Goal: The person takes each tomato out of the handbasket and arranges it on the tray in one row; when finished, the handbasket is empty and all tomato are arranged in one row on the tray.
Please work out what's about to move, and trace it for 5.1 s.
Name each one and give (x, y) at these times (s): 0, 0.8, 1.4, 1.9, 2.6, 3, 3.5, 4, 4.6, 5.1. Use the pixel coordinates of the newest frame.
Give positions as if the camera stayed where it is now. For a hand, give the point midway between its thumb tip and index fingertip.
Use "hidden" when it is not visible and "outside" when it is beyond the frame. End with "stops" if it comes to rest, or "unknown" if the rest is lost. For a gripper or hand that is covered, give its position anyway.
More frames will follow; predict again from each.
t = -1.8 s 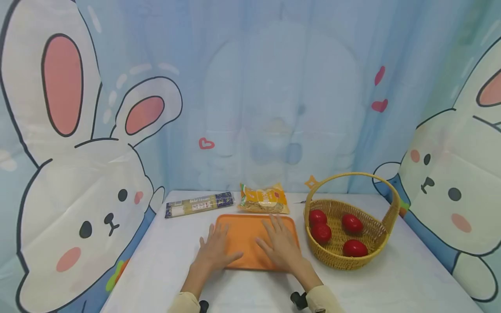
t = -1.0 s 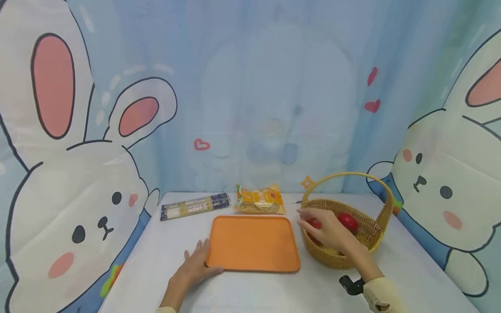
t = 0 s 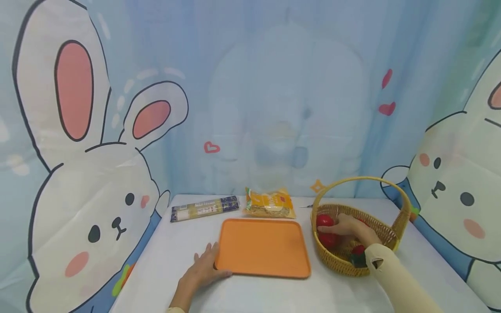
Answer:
red tomato: (329, 238) (328, 237) (330, 226) (321, 222) (274, 231) (247, 238) (235, 241) (231, 239) stops
right hand: (340, 226) (339, 225) (338, 219) (329, 219) (284, 229) (259, 235) (247, 237) (243, 236) (242, 236) (254, 230)

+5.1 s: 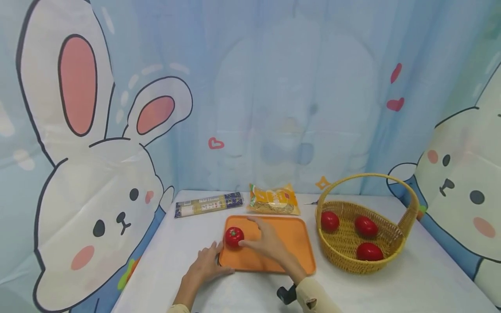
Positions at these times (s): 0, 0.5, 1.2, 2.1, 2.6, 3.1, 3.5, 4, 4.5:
red tomato: (330, 221) (330, 221) (330, 221) (329, 224) (331, 223) (334, 217) (336, 218) (329, 215) (320, 213)
right hand: (258, 226) (307, 231) (346, 208) (341, 222) (340, 222) (338, 209) (341, 210) (334, 209) (325, 207)

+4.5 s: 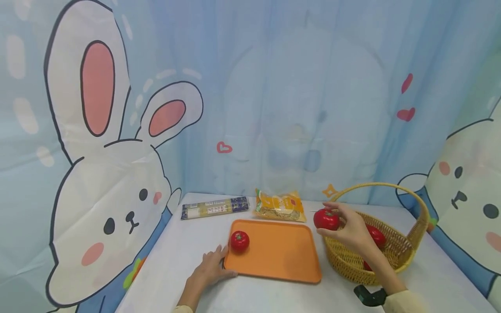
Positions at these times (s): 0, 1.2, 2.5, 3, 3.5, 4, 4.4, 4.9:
red tomato: (326, 220) (274, 236) (260, 241) stops
right hand: (331, 214) (283, 234) (271, 238) (274, 230) (317, 226) (359, 220) (368, 212) (379, 223)

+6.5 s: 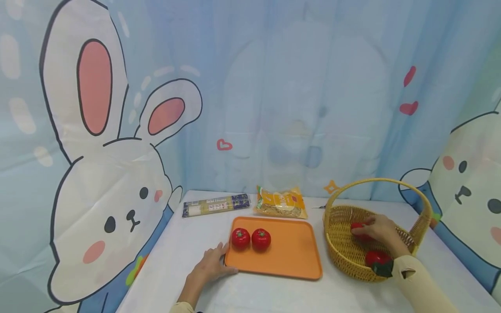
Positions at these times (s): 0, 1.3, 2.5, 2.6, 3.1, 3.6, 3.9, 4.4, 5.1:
red tomato: (362, 231) (341, 227) (285, 240) stops
right hand: (371, 224) (346, 224) (295, 235) (294, 236) (293, 236) (293, 236) (296, 230) (335, 223) (377, 242)

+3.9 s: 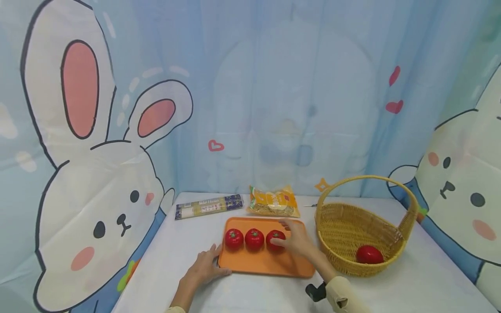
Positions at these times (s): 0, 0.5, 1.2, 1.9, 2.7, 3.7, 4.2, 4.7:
red tomato: (369, 256) (369, 256) (369, 256) hidden (341, 235) (314, 236) (300, 239) (298, 240)
right hand: (289, 229) (327, 221) (368, 238) unknown

